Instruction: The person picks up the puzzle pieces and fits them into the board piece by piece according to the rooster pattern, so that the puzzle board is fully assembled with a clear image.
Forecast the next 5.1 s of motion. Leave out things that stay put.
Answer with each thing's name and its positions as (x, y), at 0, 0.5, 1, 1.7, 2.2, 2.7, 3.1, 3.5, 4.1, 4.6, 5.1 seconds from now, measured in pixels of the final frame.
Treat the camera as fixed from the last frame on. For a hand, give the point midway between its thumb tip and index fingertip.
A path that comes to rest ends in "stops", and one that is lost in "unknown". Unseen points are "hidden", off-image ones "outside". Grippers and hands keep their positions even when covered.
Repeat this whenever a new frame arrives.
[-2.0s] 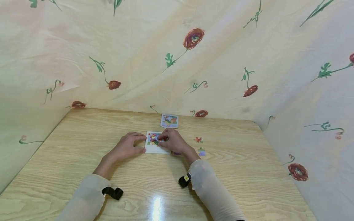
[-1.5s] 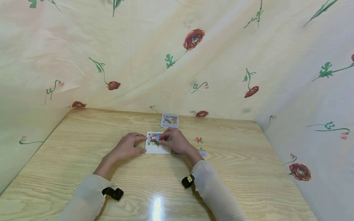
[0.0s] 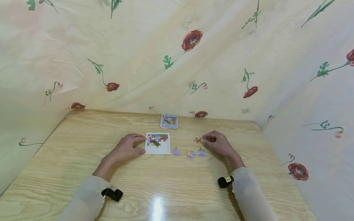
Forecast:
orange-red puzzle piece: (197, 140) (197, 140) (197, 141) (188, 141) (178, 141) (164, 141) (163, 142) (163, 142) stops
right hand: (208, 140) (207, 141) (206, 141) (198, 141) (187, 142) (175, 143) (172, 143) (172, 143) (172, 143) (169, 143) (168, 144)

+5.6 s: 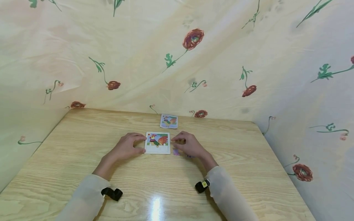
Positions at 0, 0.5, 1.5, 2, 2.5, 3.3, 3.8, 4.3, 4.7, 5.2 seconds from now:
purple corner puzzle piece: (176, 152) (177, 151) (176, 152) (168, 148) (157, 147) (151, 147) stops
right hand: (178, 144) (185, 151) (184, 153) (177, 149) (166, 147) (159, 148) (158, 148) stops

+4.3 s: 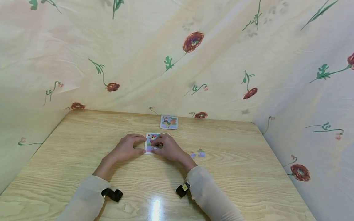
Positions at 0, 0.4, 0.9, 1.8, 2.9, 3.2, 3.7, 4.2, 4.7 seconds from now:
yellow and purple puzzle piece: (192, 155) (192, 155) (192, 155) hidden (190, 155) (189, 155) (182, 151) (169, 150) (158, 149)
right hand: (157, 149) (156, 148) (156, 149) (188, 150) (198, 156) (197, 156) (189, 153) (176, 151) (166, 151)

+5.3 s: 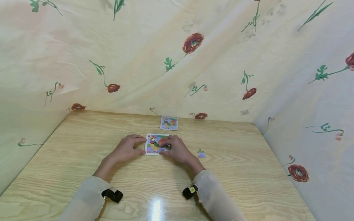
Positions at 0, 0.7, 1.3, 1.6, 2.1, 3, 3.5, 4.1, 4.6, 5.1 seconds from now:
lavender and green puzzle piece: (201, 154) (201, 154) (201, 154) (201, 154) (201, 156) (200, 160) (200, 159) (196, 157) (183, 155) (170, 153)
right hand: (165, 151) (162, 151) (160, 154) (161, 155) (184, 155) (209, 159) (208, 160) (204, 159) (191, 157) (179, 155)

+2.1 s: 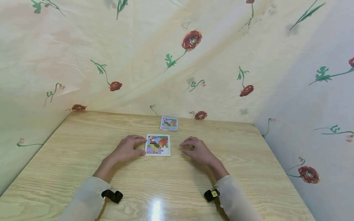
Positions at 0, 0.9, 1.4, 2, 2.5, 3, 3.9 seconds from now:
lavender and green puzzle piece: (202, 152) (201, 154) (201, 153) (197, 152) (185, 150) (172, 148) (164, 150)
right hand: (186, 149) (210, 152) (209, 154) (205, 153) (193, 151) (181, 149) (172, 151)

